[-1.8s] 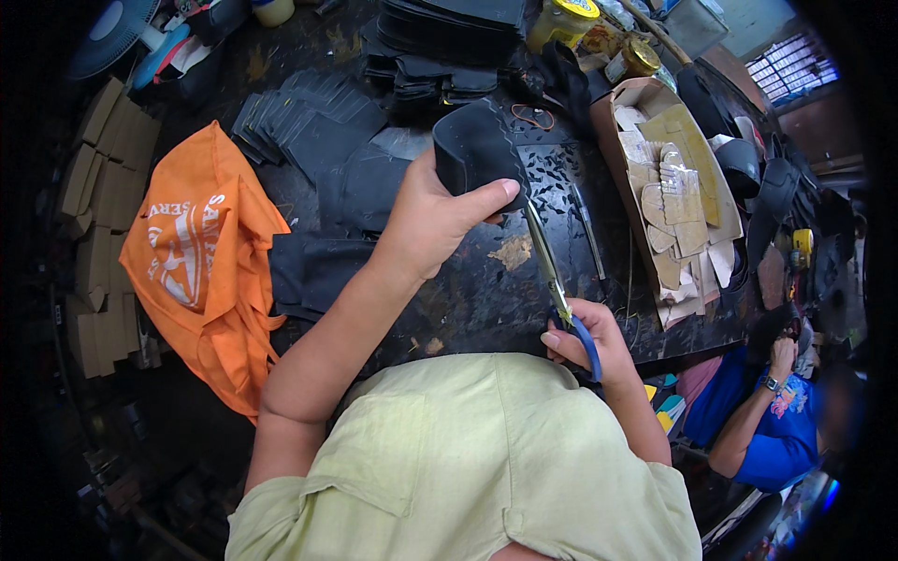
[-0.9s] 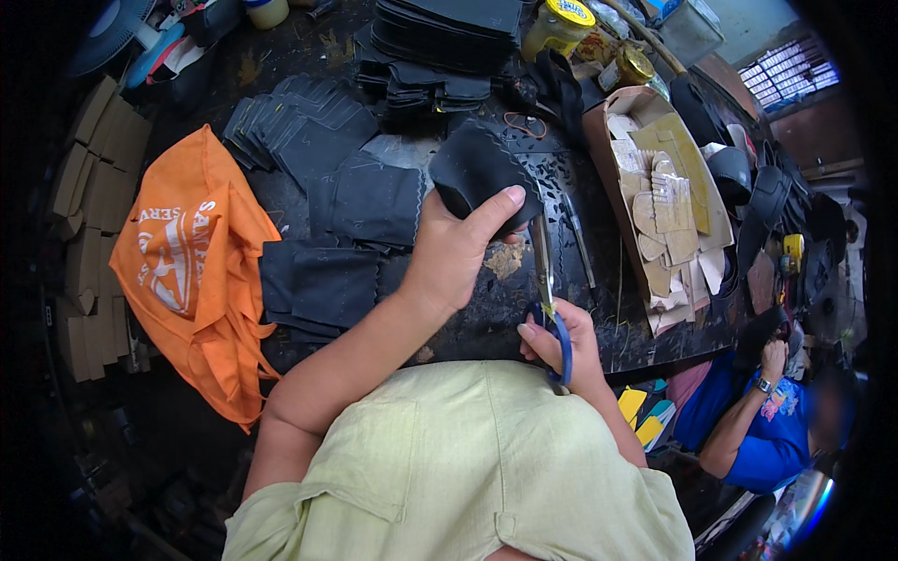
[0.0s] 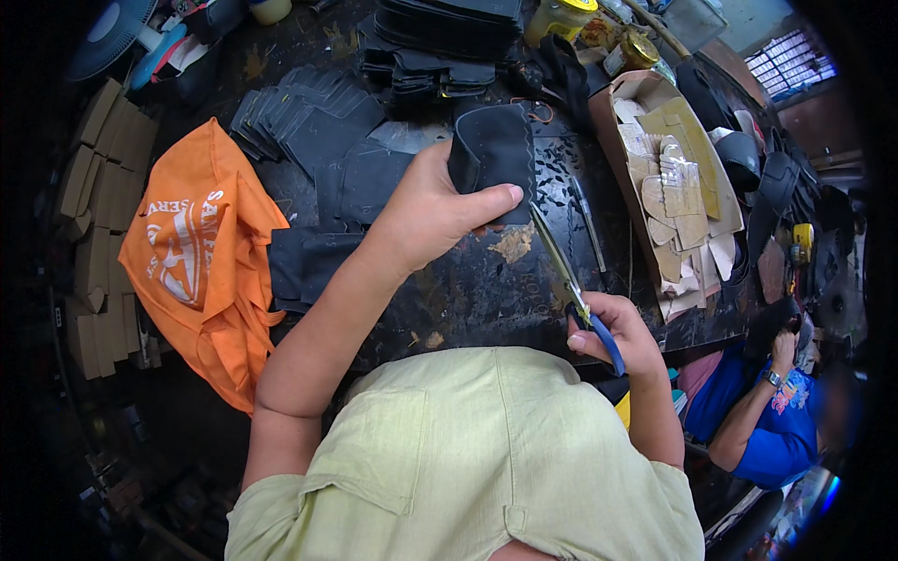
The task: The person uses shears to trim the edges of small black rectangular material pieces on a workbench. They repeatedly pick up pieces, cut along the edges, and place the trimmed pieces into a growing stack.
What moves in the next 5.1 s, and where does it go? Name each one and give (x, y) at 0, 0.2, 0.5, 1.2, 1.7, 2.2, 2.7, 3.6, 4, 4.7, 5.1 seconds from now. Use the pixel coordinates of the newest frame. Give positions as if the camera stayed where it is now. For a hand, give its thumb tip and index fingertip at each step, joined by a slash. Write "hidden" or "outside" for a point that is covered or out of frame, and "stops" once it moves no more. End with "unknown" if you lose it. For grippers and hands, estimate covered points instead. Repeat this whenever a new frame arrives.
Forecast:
blue-handled shears: (574, 292) (572, 291) (566, 289) (556, 288) (568, 288) (574, 294) (570, 291) (557, 288) (569, 288) stops
black rectangular material piece: (494, 158) (494, 158) (490, 154) (503, 174) (499, 165) (503, 171) (501, 171) (512, 187) (501, 170) (505, 174) (520, 191)
left hand: (518, 196)/(506, 176) (520, 195)/(504, 176) (520, 188)/(508, 168) (541, 191)/(534, 186) (528, 188)/(515, 174) (529, 200)/(515, 175) (525, 197)/(512, 175) (543, 200)/(536, 188) (532, 184)/(520, 165) (529, 192)/(519, 173) (541, 198)/(538, 184)
right hand: (563, 344)/(580, 335) (560, 341)/(579, 334) (553, 338)/(569, 335) (528, 316)/(535, 314) (559, 340)/(568, 338) (562, 343)/(579, 336) (557, 335)/(577, 334) (527, 310)/(538, 314) (561, 340)/(569, 338) (553, 336)/(569, 334) (547, 325)/(553, 324)

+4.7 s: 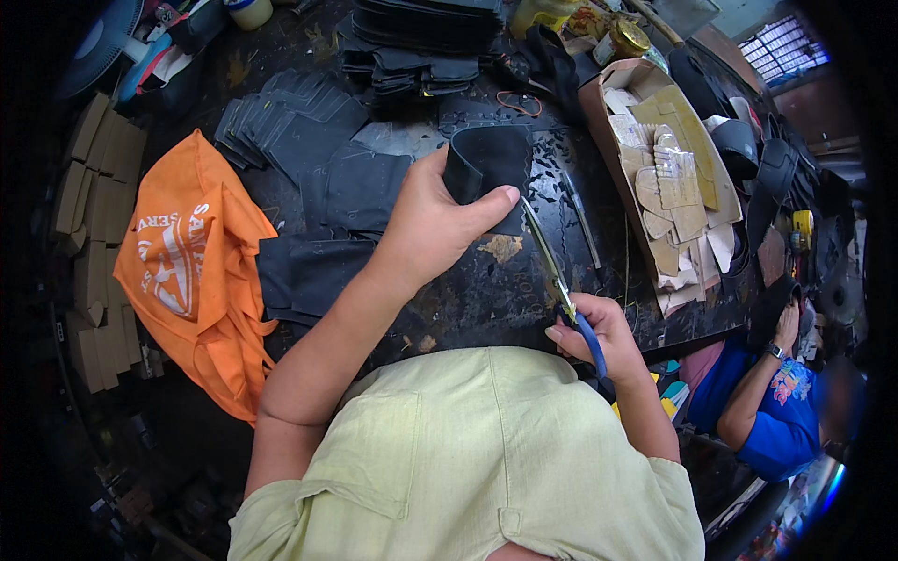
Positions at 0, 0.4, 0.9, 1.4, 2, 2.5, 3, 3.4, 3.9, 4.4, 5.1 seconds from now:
black rectangular material piece: (490, 174) (506, 191) (514, 203) (509, 201) (491, 203) (490, 206) (515, 219) (518, 222) (496, 215) (496, 219) (531, 233)
left hand: (514, 192)/(504, 172) (527, 198)/(524, 182) (536, 193)/(512, 164) (528, 189)/(506, 164) (515, 200)/(499, 162) (513, 206)/(501, 168) (534, 206)/(523, 175) (534, 206)/(519, 181) (519, 205)/(508, 183) (519, 208)/(511, 185) (542, 202)/(531, 195)
right hand: (547, 337)/(564, 334) (540, 326)/(547, 325) (536, 328)/(538, 326) (520, 316)/(533, 319) (561, 347)/(574, 342) (554, 343)/(574, 339) (540, 329)/(543, 327) (526, 322)/(535, 321) (561, 346)/(573, 343) (558, 340)/(580, 338) (530, 327)/(537, 323)

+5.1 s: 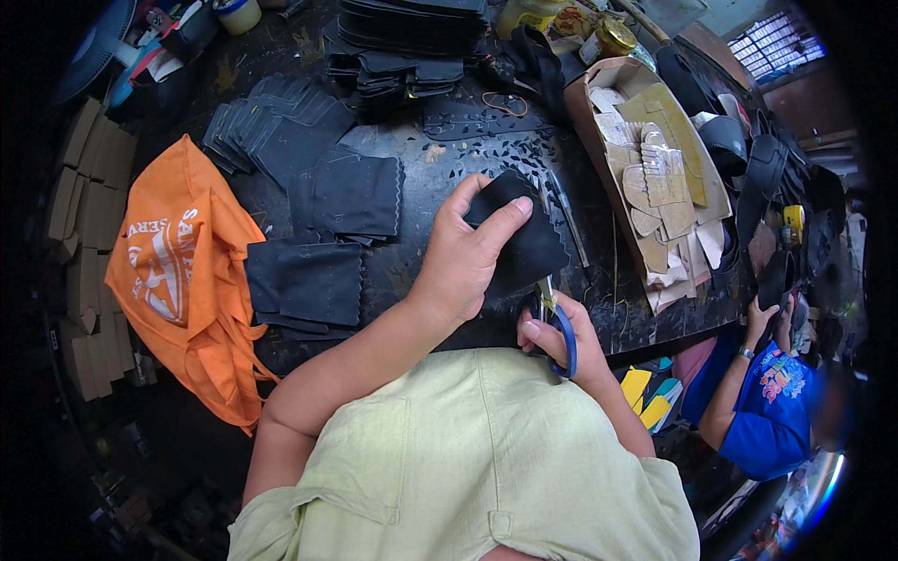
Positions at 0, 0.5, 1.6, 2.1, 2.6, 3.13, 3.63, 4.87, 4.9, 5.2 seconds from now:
black rectangular material piece: (516, 233) (486, 222) (518, 238) (510, 234) (484, 229) (488, 232) (526, 249) (489, 241) stops
left hand: (526, 201)/(516, 195) (507, 198)/(500, 186) (527, 209)/(512, 198) (518, 200)/(508, 192) (507, 199)/(503, 185) (509, 195)/(501, 186) (525, 202)/(511, 195) (512, 200)/(510, 196) stops
right hand: (518, 326)/(526, 323) (545, 341)/(554, 338) (532, 327)/(532, 322) (528, 326)/(538, 326) (541, 339)/(554, 339) (537, 337)/(553, 334) (522, 321)/(523, 310) (552, 346)/(562, 341) stops

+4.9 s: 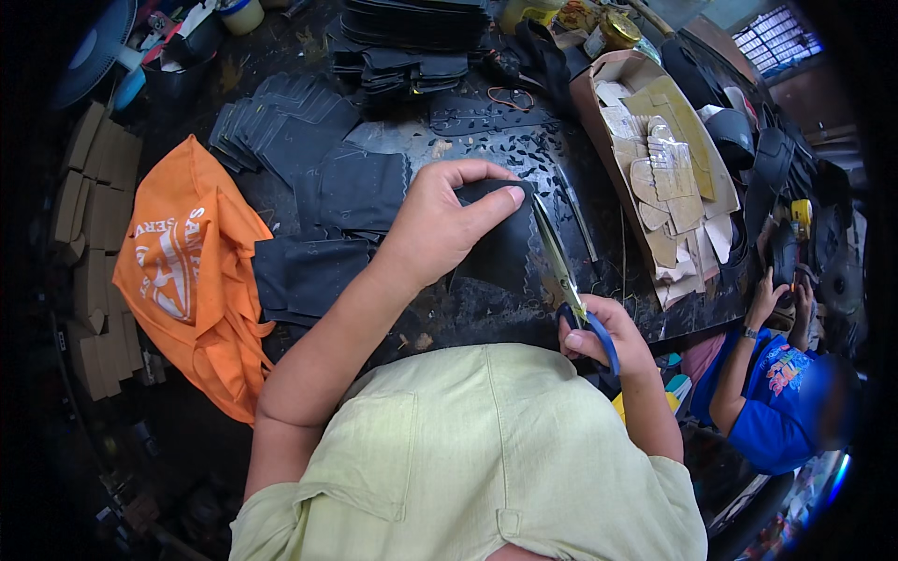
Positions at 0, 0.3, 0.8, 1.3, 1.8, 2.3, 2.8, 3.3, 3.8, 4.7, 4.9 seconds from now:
blue-handled shears: (568, 286) (569, 287) (565, 288) (561, 290) (565, 293) (561, 286) (549, 284) (514, 176) (494, 176) stops
black rectangular material piece: (497, 236) (498, 238) (500, 246) (518, 264) (525, 263) (488, 255) (475, 260) (322, 275) (298, 266) stops
left hand: (519, 194)/(518, 190) (521, 199)/(519, 193) (524, 205)/(516, 195) (530, 210)/(519, 203) (535, 211)/(532, 201) (515, 210)/(513, 208) (502, 214)/(500, 212) (322, 233)/(316, 217) (406, 187)/(384, 138) (362, 168)/(344, 130) (375, 191)/(360, 142)
right hand: (560, 341)/(570, 336) (558, 343)/(569, 334) (551, 336)/(569, 336) (540, 331)/(545, 324) (536, 326)/(542, 322) (550, 337)/(564, 331) (538, 332)/(559, 331) (499, 215)/(508, 221) (472, 209)/(488, 211) (480, 216)/(493, 216) (480, 220)/(493, 220)

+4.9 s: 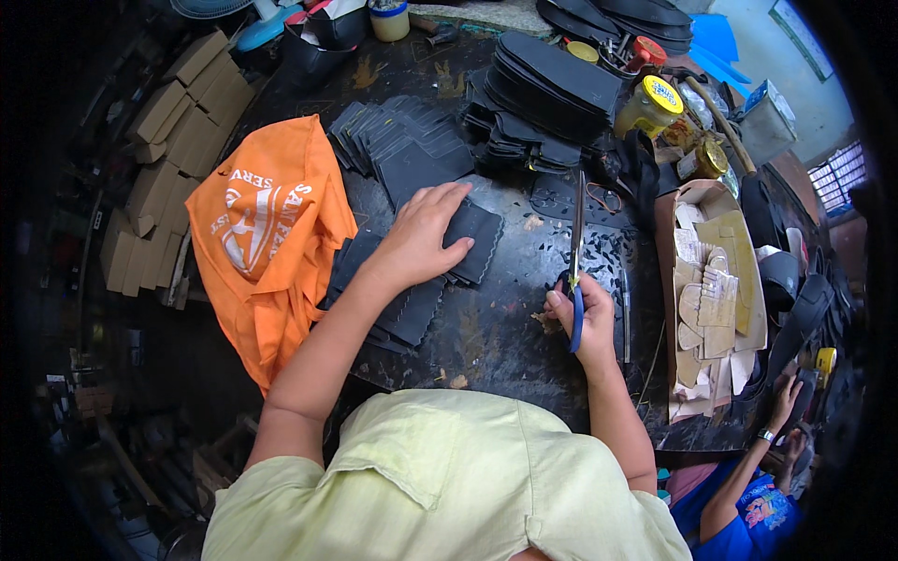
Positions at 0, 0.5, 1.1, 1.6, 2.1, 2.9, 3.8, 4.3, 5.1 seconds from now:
blue-handled shears: (574, 266) (574, 270) (619, 270) (624, 280) (597, 288) (595, 294) (643, 290) (648, 309) (589, 341)
black rectangular material piece: (463, 237) (461, 237) (507, 283) (541, 287) (548, 280) (548, 278) (562, 312) (583, 300) (576, 209)
left hand: (466, 238)/(468, 190) (461, 232)/(459, 199) (520, 266)/(511, 245) (532, 301)/(566, 277) (539, 261)/(570, 268) (542, 271)/(562, 276) (549, 342)/(588, 274) (585, 314)/(595, 297) (594, 228)/(583, 207)
right hand: (546, 295)/(556, 299) (546, 297)/(557, 300) (560, 309)/(582, 289) (568, 309)/(586, 293) (557, 311)/(569, 284) (556, 312)/(568, 283) (599, 321)/(599, 298) (596, 331)/(610, 327) (567, 373)/(561, 372)

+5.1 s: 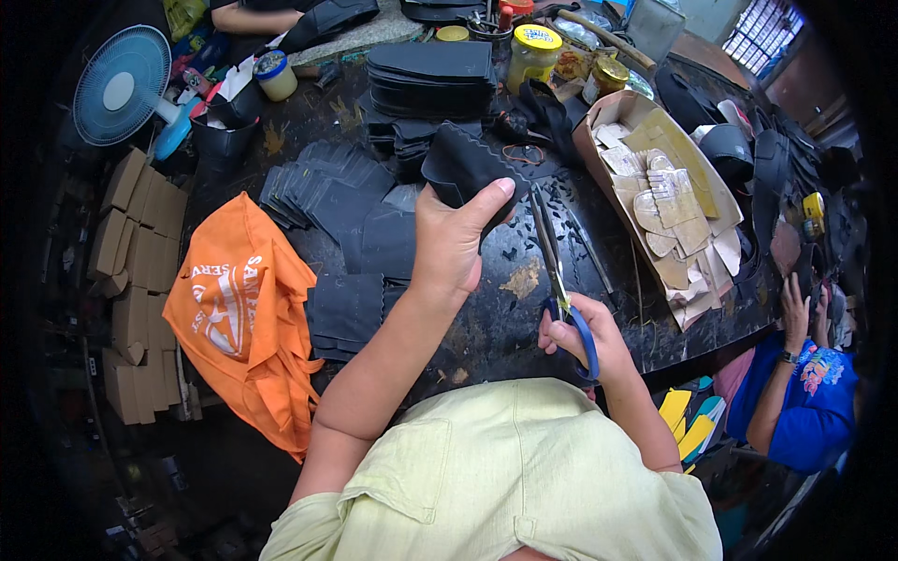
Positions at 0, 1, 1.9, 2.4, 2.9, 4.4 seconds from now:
blue-handled shears: (558, 288) (556, 292) (590, 312) (589, 313) (578, 304) (593, 322)
black rectangular material piece: (471, 173) (481, 175) (504, 173) (504, 176) (516, 197) (511, 198)
left hand: (508, 183)/(492, 170) (520, 193)/(497, 174) (536, 218)/(521, 178) (534, 225)/(518, 176) (549, 229)/(544, 206) (537, 231)/(523, 213)
right hand: (548, 325)/(546, 328) (533, 325)/(544, 328) (582, 360)/(594, 352) (580, 356)/(597, 353) (570, 352)/(567, 349) (591, 368)/(599, 361)

